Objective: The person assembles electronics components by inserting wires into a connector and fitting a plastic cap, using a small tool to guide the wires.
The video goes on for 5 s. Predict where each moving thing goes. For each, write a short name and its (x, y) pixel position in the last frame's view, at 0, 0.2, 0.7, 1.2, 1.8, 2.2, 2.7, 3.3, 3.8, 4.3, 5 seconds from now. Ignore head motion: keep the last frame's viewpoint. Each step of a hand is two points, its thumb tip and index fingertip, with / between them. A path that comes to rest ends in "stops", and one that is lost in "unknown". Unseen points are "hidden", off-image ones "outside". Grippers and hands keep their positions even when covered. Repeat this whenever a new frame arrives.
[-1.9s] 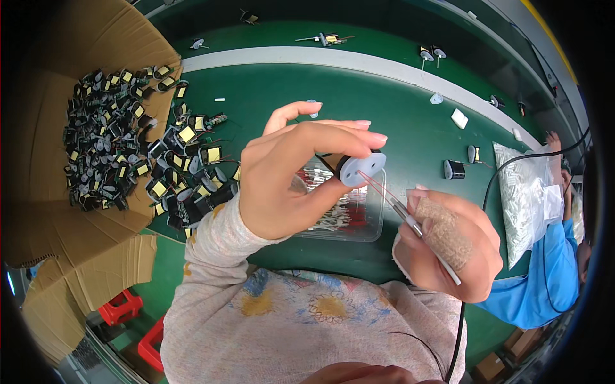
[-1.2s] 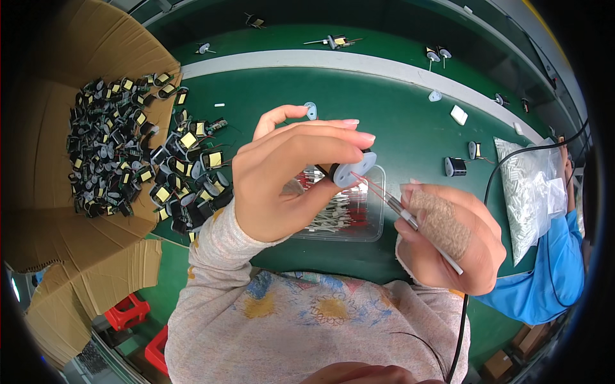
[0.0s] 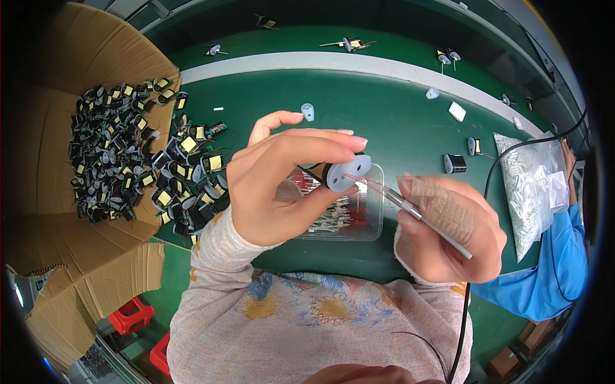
black module with grey cap: (340, 172) (336, 171) (345, 180) (341, 180) (339, 173) (307, 118) (354, 34) (339, 47) stops
metal probe with red wires: (407, 207) (396, 217) (378, 211) (383, 183) (368, 174) (335, 111) (364, 43) (334, 66) stops
black module with grey cap: hidden hidden hidden hidden hidden hidden hidden (238, 164) (281, 131) (278, 123) (324, 197)
left hand: (342, 180)/(337, 154) (339, 179)/(336, 154) (349, 187)/(353, 161) (356, 192)/(342, 173) (350, 177)/(337, 158) (328, 122)/(321, 104) (231, 175)/(229, 163) (250, 175)/(240, 144) (305, 155)/(303, 119) (303, 161)/(292, 98) (328, 227)/(335, 191)
right hand: (399, 206)/(418, 199) (401, 212)/(415, 206) (382, 203)/(392, 206) (397, 198)/(401, 164) (384, 174)/(378, 156) (356, 110)/(349, 107) (363, 43)/(368, 33) (336, 214)/(326, 203) (321, 206)/(304, 192) (340, 203)/(325, 183) (387, 181)/(364, 130)

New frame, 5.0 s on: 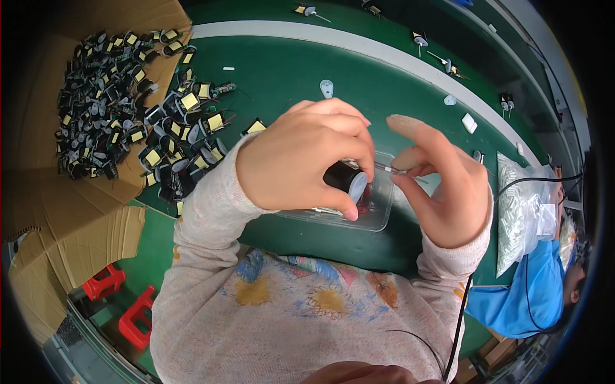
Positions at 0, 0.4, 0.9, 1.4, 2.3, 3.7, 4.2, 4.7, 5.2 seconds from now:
black module with grey cap: (345, 180) (362, 171) (405, 130) (418, 140) (447, 145) (476, 160) (485, 167) (466, 183) (481, 164)
metal probe with red wires: (394, 170) (439, 146) (474, 207) (453, 224) (446, 211) (466, 214) (466, 221) (471, 203) (450, 172)
left hand: (343, 212)/(358, 175) (357, 225)/(382, 169) (390, 179)/(395, 121) (379, 177)/(384, 122) (382, 174)/(384, 132) (376, 167)/(384, 135) (382, 175)/(387, 137) (381, 190)/(391, 158) (382, 174)/(381, 155)
right hand: (410, 175)/(404, 119) (414, 156)/(427, 137) (419, 213)/(457, 210) (403, 224)/(430, 229) (398, 215)/(430, 224) (403, 227)/(427, 217) (395, 221)/(420, 224) (406, 201)/(421, 182) (417, 201)/(429, 160)

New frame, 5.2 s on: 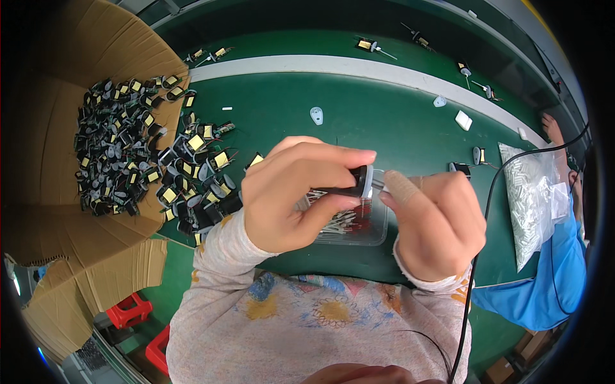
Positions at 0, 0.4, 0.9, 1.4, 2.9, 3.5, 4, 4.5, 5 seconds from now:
black module with grey cap: (351, 183) (356, 179) (315, 159) (331, 55) (366, 44) stops
metal probe with red wires: (383, 186) (384, 187) (381, 150) (363, 49) (358, 50) stops
black module with grey cap: (256, 162) (256, 162) (256, 162) (256, 162) (304, 187) (336, 204) (340, 160) (350, 178) (348, 169)
metal probe with red wires: hidden hidden hidden hidden (361, 175) (383, 177) (454, 163) (424, 179) (403, 207)
left hand: (356, 193)/(347, 177) (360, 203)/(344, 178) (357, 168)/(343, 148) (270, 95)/(250, 70) (306, 222)/(312, 176) (337, 242)/(348, 195) (351, 200)/(336, 141) (353, 194)/(347, 155) (346, 187)/(344, 154)
right hand: (398, 213)/(397, 173) (395, 208)/(384, 178) (389, 148)/(391, 142) (373, 46)/(371, 43) (384, 179)/(361, 123) (367, 186)/(371, 166) (450, 168)/(466, 142) (398, 185)/(423, 170) (381, 204)/(402, 186)

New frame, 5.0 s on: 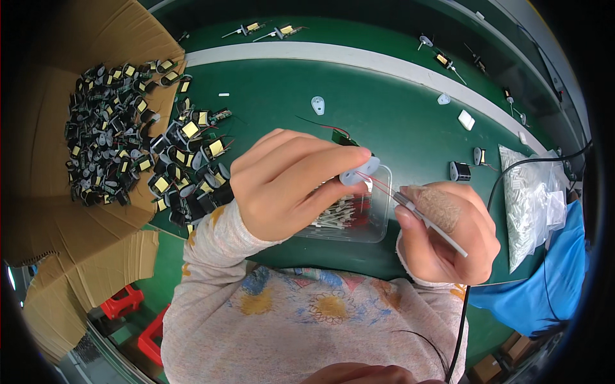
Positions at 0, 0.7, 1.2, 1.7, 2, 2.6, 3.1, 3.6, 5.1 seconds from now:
black module with grey cap: (355, 165) (346, 165) (346, 165) (345, 170) (342, 168) (342, 164) (339, 166) (347, 183) (349, 101)
metal probe with red wires: (414, 210) (402, 218) (400, 219) (417, 208) (414, 207) (403, 220) (392, 224) (385, 191) (385, 96)
left hand: (352, 185)/(356, 151) (354, 182)/(348, 151) (348, 181)/(349, 151) (352, 191)/(350, 155) (350, 187)/(346, 154) (346, 180)/(347, 155) (345, 183)/(342, 152) (358, 195)/(363, 165) (356, 121)/(339, 89)
right hand: (390, 205)/(417, 190) (393, 209)/(422, 203) (390, 210)/(414, 201) (399, 205)/(424, 189) (396, 206)/(421, 190) (390, 208)/(419, 202) (383, 212)/(413, 208) (383, 195)/(395, 181) (388, 92)/(378, 91)

